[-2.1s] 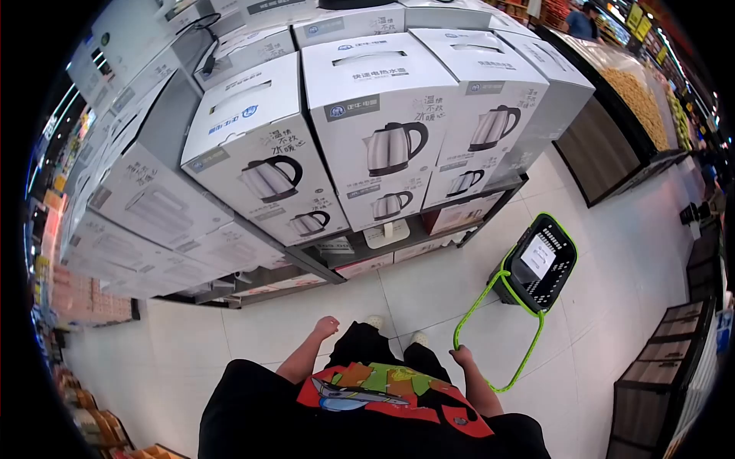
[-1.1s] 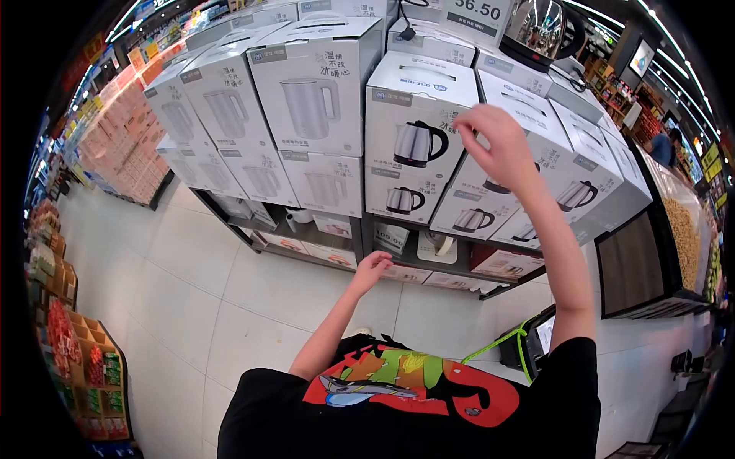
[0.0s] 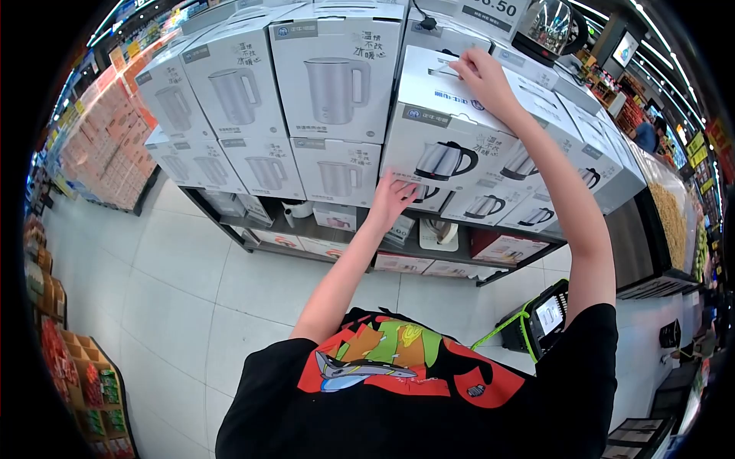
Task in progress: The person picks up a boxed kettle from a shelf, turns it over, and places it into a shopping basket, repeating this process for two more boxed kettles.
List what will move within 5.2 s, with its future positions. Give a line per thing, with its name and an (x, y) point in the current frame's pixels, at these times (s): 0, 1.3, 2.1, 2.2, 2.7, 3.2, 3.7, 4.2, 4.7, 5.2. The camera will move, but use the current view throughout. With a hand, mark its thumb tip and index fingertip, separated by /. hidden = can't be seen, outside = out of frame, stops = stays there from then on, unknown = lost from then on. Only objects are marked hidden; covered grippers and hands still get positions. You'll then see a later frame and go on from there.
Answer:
box picturing a steel kettle with black handle: (450, 126) (435, 281) (448, 259) (455, 262) (457, 266) (454, 262) (452, 261) (473, 300) (515, 366) (552, 383)
left hand: (384, 170)/(403, 169) (388, 273)/(413, 287) (384, 260)/(401, 260) (391, 265)/(401, 259) (394, 270)/(409, 270) (384, 264)/(403, 263) (381, 258)/(404, 262) (416, 265)/(434, 282) (493, 324)/(493, 345) (534, 340)/(529, 363)
right hand: (453, 66)/(465, 72) (458, 238)/(460, 238) (507, 224)/(503, 230) (514, 220)/(510, 229) (501, 219)/(501, 229) (496, 213)/(496, 224) (498, 211)/(495, 219) (517, 260)/(524, 271) (559, 349)/(558, 350) (585, 384)/(581, 385)

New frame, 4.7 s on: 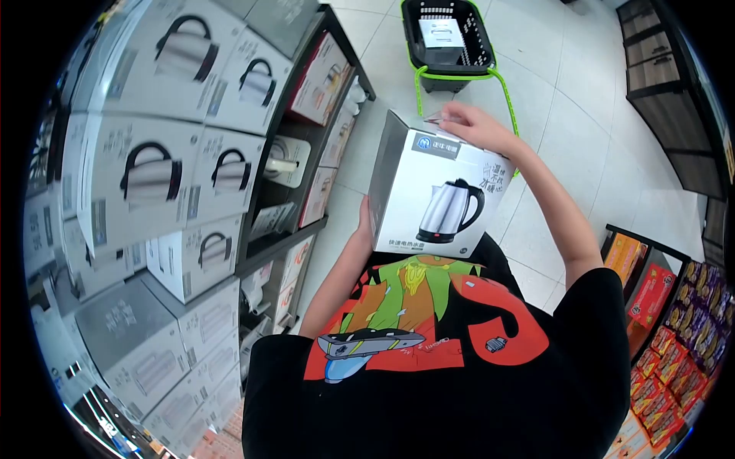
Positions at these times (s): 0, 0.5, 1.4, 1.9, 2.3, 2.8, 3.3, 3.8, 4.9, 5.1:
black shopping basket with green handle: (447, 40) (447, 40) (447, 40) (447, 40) (447, 40) (447, 40) (447, 40) (447, 40) (428, 48) (422, 67)
box picturing a steel kettle with black handle: (436, 187) (502, 128) (451, 5) (442, 24) (445, 39) (440, 31) (442, 48) (440, 42) (429, 66) (419, 86)
white kettle box with top handle: (441, 34) (441, 34) (441, 34) (441, 34) (441, 34) (438, 45) (438, 39) (432, 22) (420, 38) (410, 57)
left hand: (374, 189)/(404, 188) (424, 126)/(454, 139) (421, 23)/(437, 32) (420, 37)/(429, 45) (421, 47)/(426, 54) (426, 54)/(420, 53) (427, 43)/(421, 42) (437, 72)/(442, 64) (423, 148)/(411, 152) (413, 165)/(405, 160)
right hand: (443, 125)/(445, 121) (529, 94)/(528, 96) outside (451, 27)/(457, 24) (449, 40)/(446, 34) (453, 51)/(452, 48) (450, 67)/(447, 62) (460, 100)/(458, 94) (458, 143)/(468, 159) (449, 158)/(462, 174)

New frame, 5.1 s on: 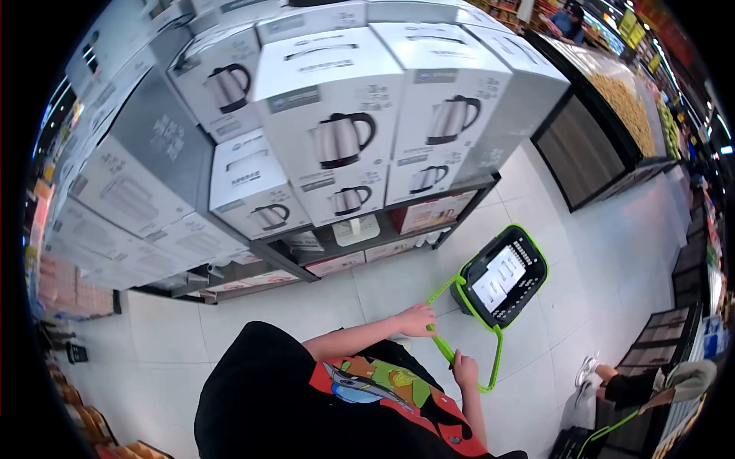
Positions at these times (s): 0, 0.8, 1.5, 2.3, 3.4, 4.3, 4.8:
black shopping basket with green handle: (502, 277) (420, 336) (375, 388) (462, 311) stops
box picturing a steel kettle with black handle: (490, 290) (448, 319) (417, 343) (443, 321) stops
box picturing a white kettle: (138, 166) (138, 166) (138, 166) (138, 166) (117, 186) (112, 309) (208, 334)
white kettle box with top handle: (506, 267) (448, 314) (409, 358) (469, 299) stops
left hand: (435, 335)/(432, 326) (290, 359)/(290, 357) (252, 403)/(256, 404) (213, 356)/(216, 356) (196, 347)/(198, 339) (107, 322)/(105, 293) (174, 356)/(186, 363)
right hand: (458, 352)/(453, 369) (375, 385)/(380, 397) (303, 409)/(306, 408) (152, 293)/(153, 286) (76, 158)/(83, 140) unknown

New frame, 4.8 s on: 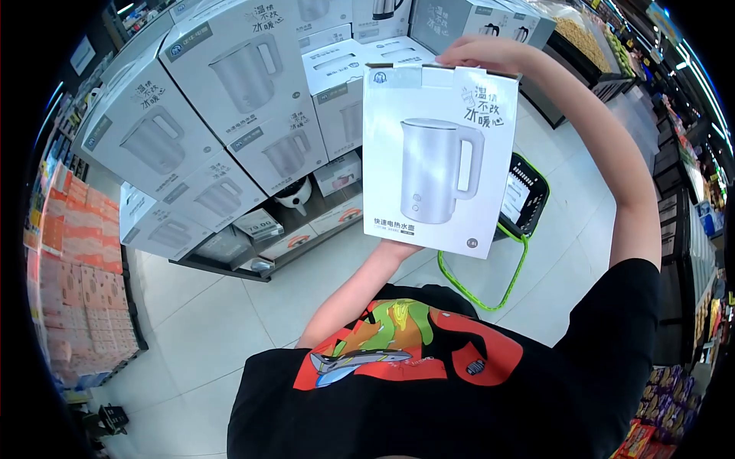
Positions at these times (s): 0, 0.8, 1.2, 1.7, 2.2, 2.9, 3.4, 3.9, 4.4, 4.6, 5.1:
box picturing a white kettle: (436, 158) (407, 170) (424, 163) (415, 153) (434, 207) (519, 214) (540, 204) (547, 163) (534, 164) (532, 168) (536, 161)
left hand: (408, 190)/(437, 182) (394, 196)/(427, 193) (356, 196)/(390, 178) (347, 209)/(371, 190) (372, 211)/(400, 211) (472, 192)/(489, 204) (503, 189)/(513, 203) (483, 209)/(481, 208) (466, 225)/(467, 228) (460, 232)/(457, 234) (449, 235)/(446, 239)
right hand: (437, 60)/(452, 75) (420, 72)/(429, 79) (436, 51)/(452, 66) (423, 47)/(432, 66) (457, 139)/(460, 140) (559, 189)/(563, 193) (573, 193)/(577, 200) (546, 165)/(550, 170) (536, 164)/(540, 169) (533, 164)/(535, 168) (543, 176)/(547, 166)

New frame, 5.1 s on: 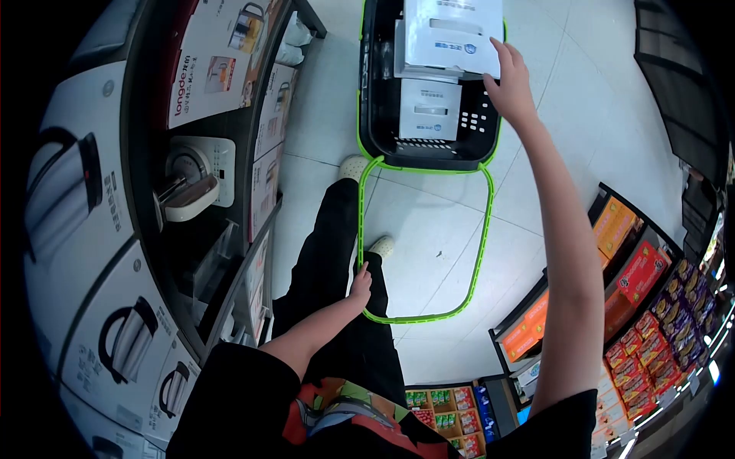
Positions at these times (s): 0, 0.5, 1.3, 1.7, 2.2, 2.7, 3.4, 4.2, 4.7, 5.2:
black shopping basket with green handle: (432, 83) (450, 121) (469, 158) (467, 94) outside outside (498, 126) (511, 222) (484, 281) (464, 304)
box picturing a steel kettle with black handle: (430, 110) (439, 134) (447, 158) (451, 110) (475, 31) (474, 35) (476, 124) (483, 181) (470, 222) (450, 243)
box picturing a white kettle: (451, 34) (471, 83) (533, 271) (565, 132) outside outside (591, 186) (561, 329) (501, 404) (469, 412)
white kettle box with top handle: (403, 55) hidden hidden hidden hidden hidden (471, 113) (496, 230) (476, 303) (451, 329)
left hand: (359, 291)/(360, 288) (369, 338)/(366, 328) (401, 375)/(389, 366) (431, 349)/(419, 339) (542, 262)/(529, 254) (551, 263)/(538, 255) (497, 352)/(491, 344) (485, 371)/(481, 368) (458, 401)/(459, 402) (430, 401)/(428, 401)
right hand: (490, 74)/(494, 40) (458, 332)/(464, 322) (484, 360)/(489, 355) (532, 323)/(533, 321) (631, 213)/(627, 221) (632, 215)/(630, 218) (573, 318)/(576, 316) (538, 361)/(542, 359) (490, 388)/(502, 379) (454, 399)/(464, 391)

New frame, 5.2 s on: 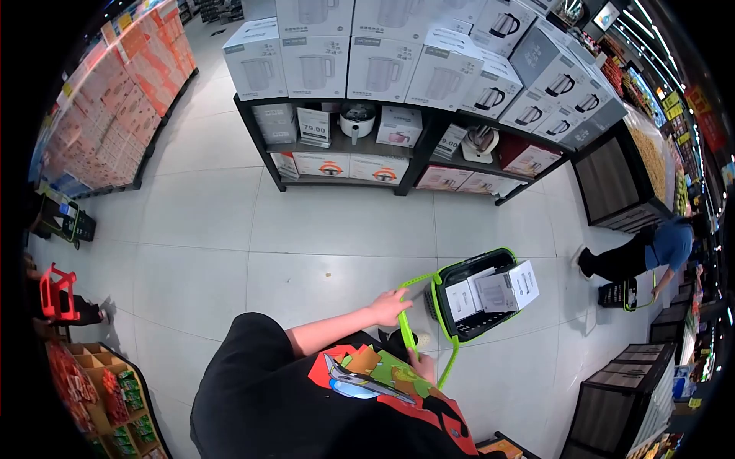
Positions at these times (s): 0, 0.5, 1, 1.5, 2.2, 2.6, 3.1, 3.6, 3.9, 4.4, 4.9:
black shopping basket with green handle: (480, 296) (461, 286) (457, 278) (479, 275) (530, 272) (531, 264) (533, 251) (553, 241) (545, 211) (483, 207) (483, 207)
box picturing a steel kettle with black handle: (461, 301) (456, 289) (454, 285) (449, 281) (447, 282) (443, 282) (440, 277) (440, 277) (440, 277) hidden hidden
box picturing a white kettle: (509, 288) (497, 287) (498, 283) (503, 282) (520, 281) (516, 280) (506, 282) (500, 286) (503, 258) (485, 175) (460, 111)
white kettle box with top handle: (479, 285) hidden hidden hidden hidden hidden hidden (503, 262) hidden hidden hidden
left hand: (397, 316)/(409, 305) (391, 291)/(391, 283) (372, 278)/(375, 286) (359, 260)/(359, 269) (366, 270)/(365, 276) (364, 272)/(353, 274) (400, 273)/(394, 273) (394, 249)/(386, 242) (379, 212)/(373, 204) (373, 185)/(363, 176) (390, 131)/(424, 136)
right hand: (408, 350)/(410, 364) (401, 289)/(396, 299) (387, 293)/(384, 286) (429, 344)/(427, 346) (455, 321)/(457, 320) (498, 304)/(502, 303) (507, 287)/(514, 283) (500, 288)/(498, 292) (512, 257)/(507, 262) (506, 174)/(506, 181) (502, 52)/(495, 59)

